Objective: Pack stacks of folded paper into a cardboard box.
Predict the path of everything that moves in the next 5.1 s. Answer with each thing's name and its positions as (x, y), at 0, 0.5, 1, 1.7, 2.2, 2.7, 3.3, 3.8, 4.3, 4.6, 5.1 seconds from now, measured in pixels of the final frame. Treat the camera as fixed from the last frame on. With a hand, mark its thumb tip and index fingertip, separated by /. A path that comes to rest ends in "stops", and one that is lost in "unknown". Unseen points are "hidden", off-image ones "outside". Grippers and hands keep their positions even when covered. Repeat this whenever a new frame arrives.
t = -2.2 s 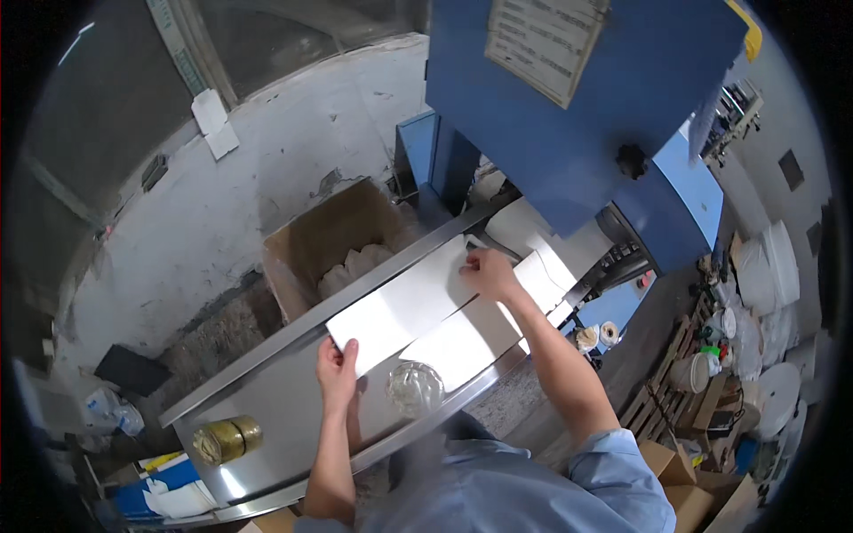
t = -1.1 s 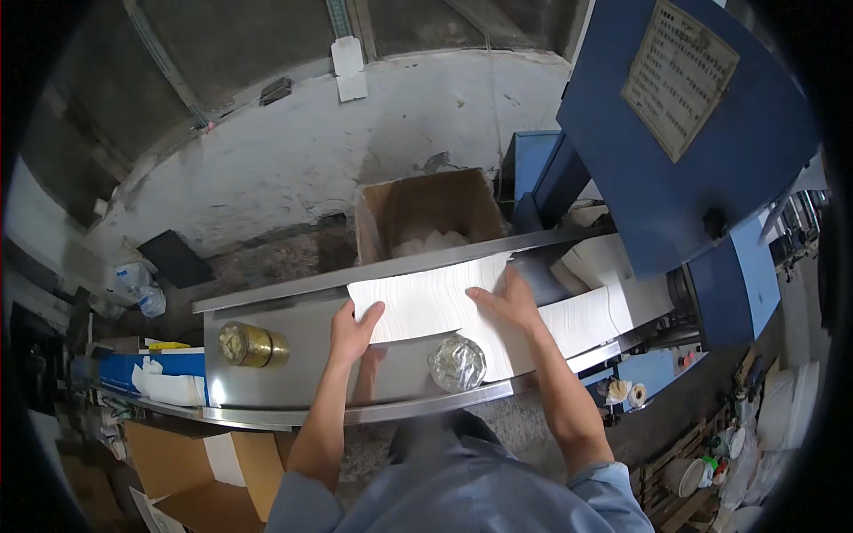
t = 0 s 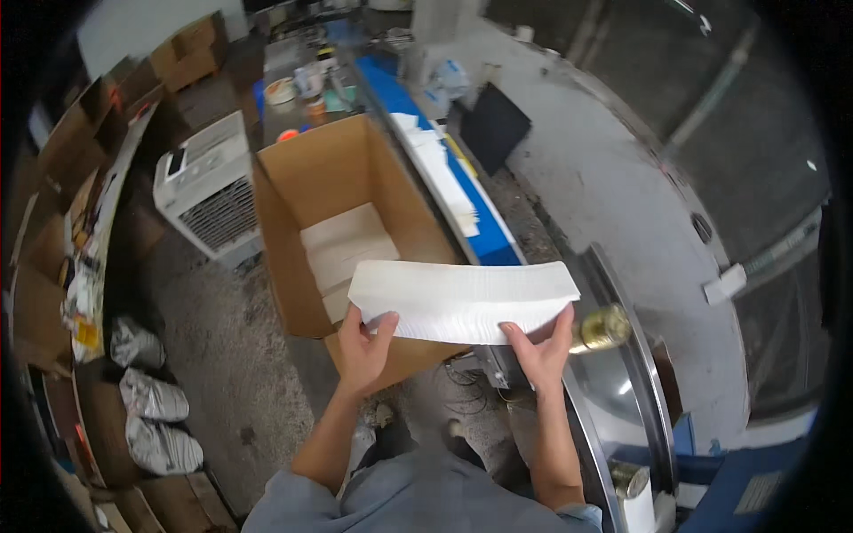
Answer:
stack of white folded paper: (460, 301) (358, 257) (375, 309) (383, 324) (386, 324) (389, 330) (395, 322) (394, 325) stops
left hand: (391, 315)/(379, 290) (318, 266)/(309, 269) (346, 308)/(339, 320) (368, 332)/(346, 334) (372, 335)/(349, 336) (372, 338)/(348, 336) (362, 325)/(350, 333) (356, 323)/(352, 337) (343, 329)/(350, 344) (344, 333)/(340, 345) (372, 312)/(359, 314)
right hand: (507, 326)/(550, 294) (389, 252)/(408, 229) (394, 295)/(408, 280) (398, 316)/(416, 301) (401, 321)/(420, 302) (410, 326)/(429, 312) (366, 335)/(370, 335) (363, 338)/(367, 337) (366, 347)/(369, 347) (354, 339)/(356, 340) (347, 343)/(346, 341)

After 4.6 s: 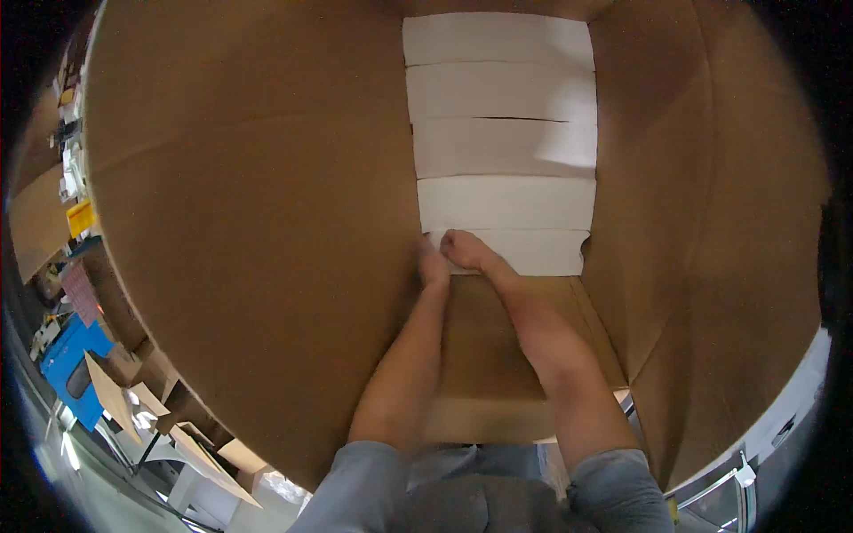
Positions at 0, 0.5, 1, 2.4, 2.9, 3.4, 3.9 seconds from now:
stack of white folded paper: (509, 252) (501, 254) (495, 254) (484, 256) (487, 255) (497, 252) (500, 250)
left hand: (430, 232)/(417, 234) (499, 334)/(472, 304) (504, 365)/(491, 340) (511, 367)/(498, 343) (512, 367)/(500, 344) (510, 368)/(500, 346) (511, 369)/(503, 351)
right hand: (442, 251)/(445, 245) (429, 254)/(429, 244) (433, 274)/(433, 270) (431, 260)/(445, 258) (425, 249)/(435, 249) (444, 267)/(448, 263) (559, 244)/(569, 240)

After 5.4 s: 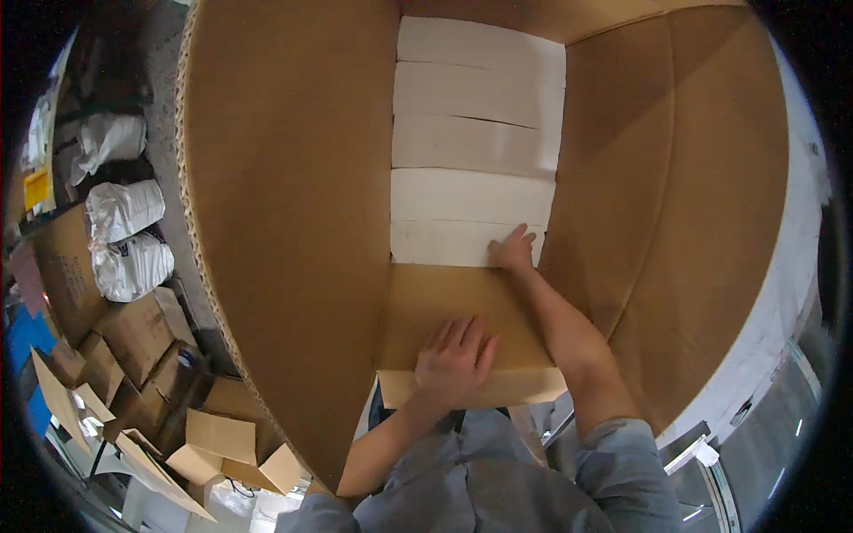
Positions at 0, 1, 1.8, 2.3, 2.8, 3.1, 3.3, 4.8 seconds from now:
left hand: (491, 340)/(481, 322) (486, 334)/(476, 316) (481, 333)/(473, 310) (491, 336)/(480, 317) (489, 337)/(475, 320) (484, 335)/(471, 320) (482, 335)/(472, 314) (477, 328)/(464, 311)
right hand: (494, 240)/(529, 227) (410, 272)/(420, 268) (397, 258)/(397, 252) (413, 215)/(412, 208) (515, 238)/(524, 229) (514, 238)/(527, 229) (509, 240)/(525, 231) (500, 327)/(503, 302)

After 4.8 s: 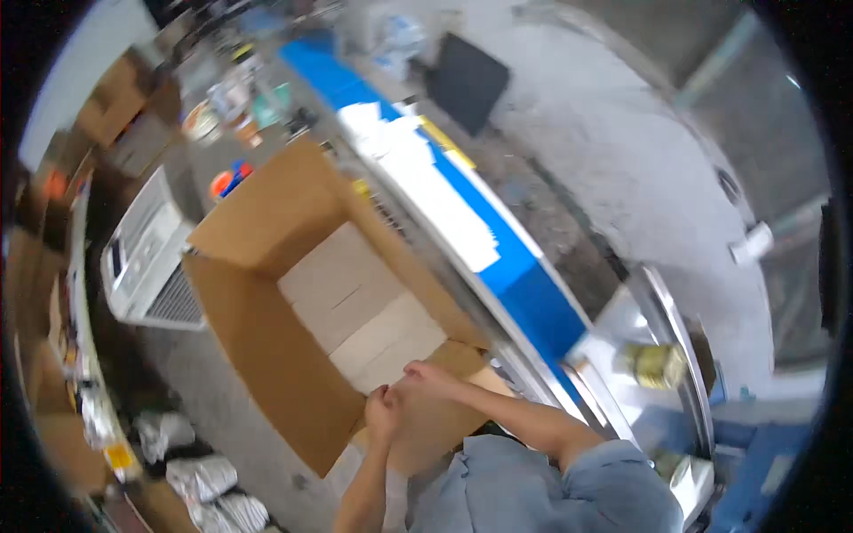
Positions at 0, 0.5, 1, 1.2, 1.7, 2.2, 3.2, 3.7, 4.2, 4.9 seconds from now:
yellow tape-wrapped weight: hidden (650, 363) (651, 364) (655, 370) (713, 452) (713, 452) (713, 452) (704, 447) (703, 458) (702, 462)
silvery tape-wrapped weight: hidden (674, 469) (674, 469) (674, 469) (674, 469) (674, 469) (674, 469) (674, 469) (674, 469) (657, 459)
single folded paper sheet: hidden hidden hidden hidden (686, 470) (686, 469) (697, 458) (701, 462) (696, 468) hidden
left hand: (392, 389)/(387, 389) (516, 417)/(512, 407) (637, 344)/(635, 308) (647, 349)/(646, 317) (701, 434)/(716, 418) (686, 461)/(686, 465) (699, 447)/(699, 441) (697, 436)/(710, 414) (691, 463)/(703, 436) (662, 475)/(681, 447)
right hand: (404, 380)/(404, 369) (540, 449)/(543, 428) (688, 478)/(692, 472) (686, 464)/(687, 461) (699, 466)/(704, 457) (695, 465)/(700, 457) (695, 472)/(703, 464) (696, 473)/(699, 471) (692, 477)/(696, 476) (660, 484)/(677, 472)

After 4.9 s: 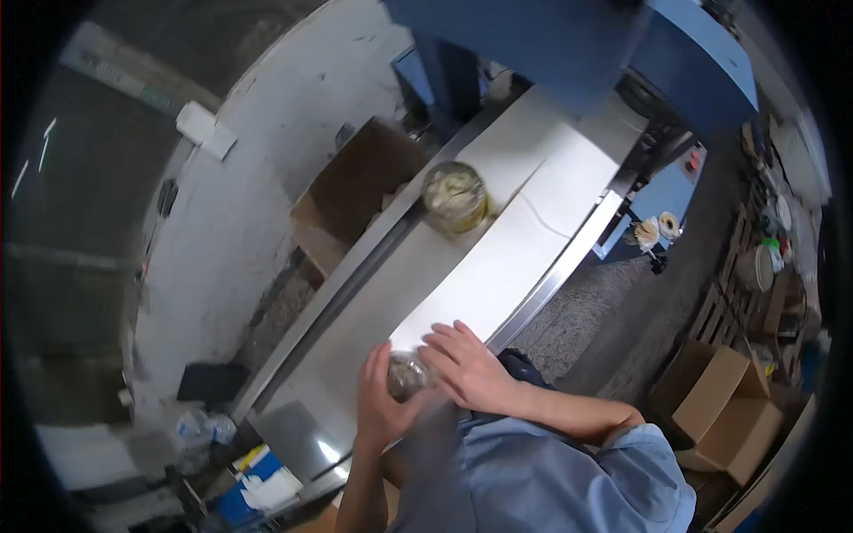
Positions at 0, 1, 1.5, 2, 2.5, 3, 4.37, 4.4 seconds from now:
stack of white folded paper: (477, 284) (455, 314) (460, 310) (407, 346) (383, 359) (390, 357) outside outside
silvery tape-wrapped weight: (407, 377) (300, 420) stops
left hand: (422, 386)/(384, 344) (397, 362)/(386, 346) (401, 363)/(381, 344) (373, 377)/(359, 362) (326, 380)/(320, 377) (359, 360)/(342, 362) outside outside
right hand: (440, 381)/(424, 350) (543, 249)/(549, 229) (544, 253)/(548, 240) (495, 296)/(501, 282) (453, 291)/(475, 246) (431, 315)/(456, 258) outside outside

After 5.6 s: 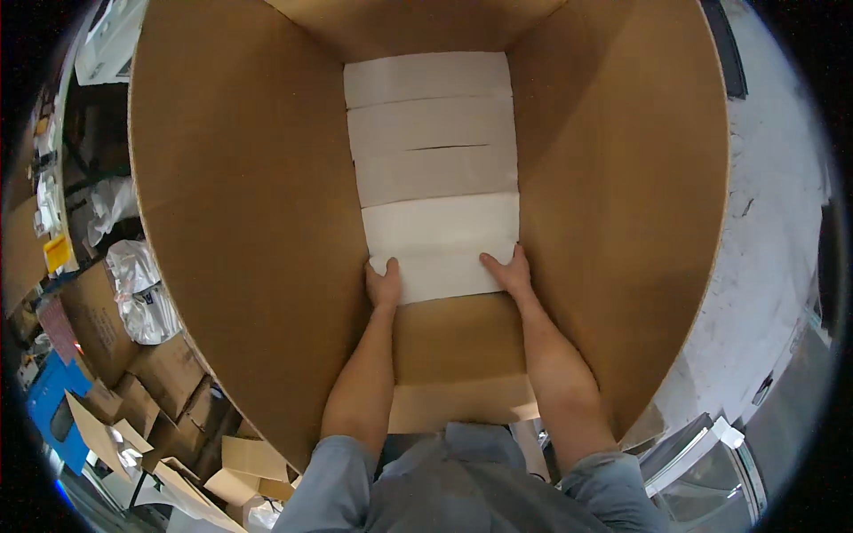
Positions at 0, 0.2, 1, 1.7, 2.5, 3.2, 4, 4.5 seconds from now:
stack of white folded paper: (444, 272) (439, 271) (439, 270) (443, 270) (435, 271) (436, 270) (474, 342) (474, 342)
left hand: (392, 258)/(373, 256) (389, 267)/(371, 267) (406, 269)/(384, 270) (427, 348)/(416, 337) (425, 341)/(419, 334) (427, 338)/(423, 335) (470, 414)/(468, 385) (547, 517)/(553, 505)
right hand: (484, 256)/(510, 242) (481, 260)/(509, 244) (474, 269)/(500, 257) (378, 293)/(371, 259) (376, 306)/(378, 304) (469, 251)/(496, 253) (535, 427)/(542, 409) (510, 505)/(521, 490)

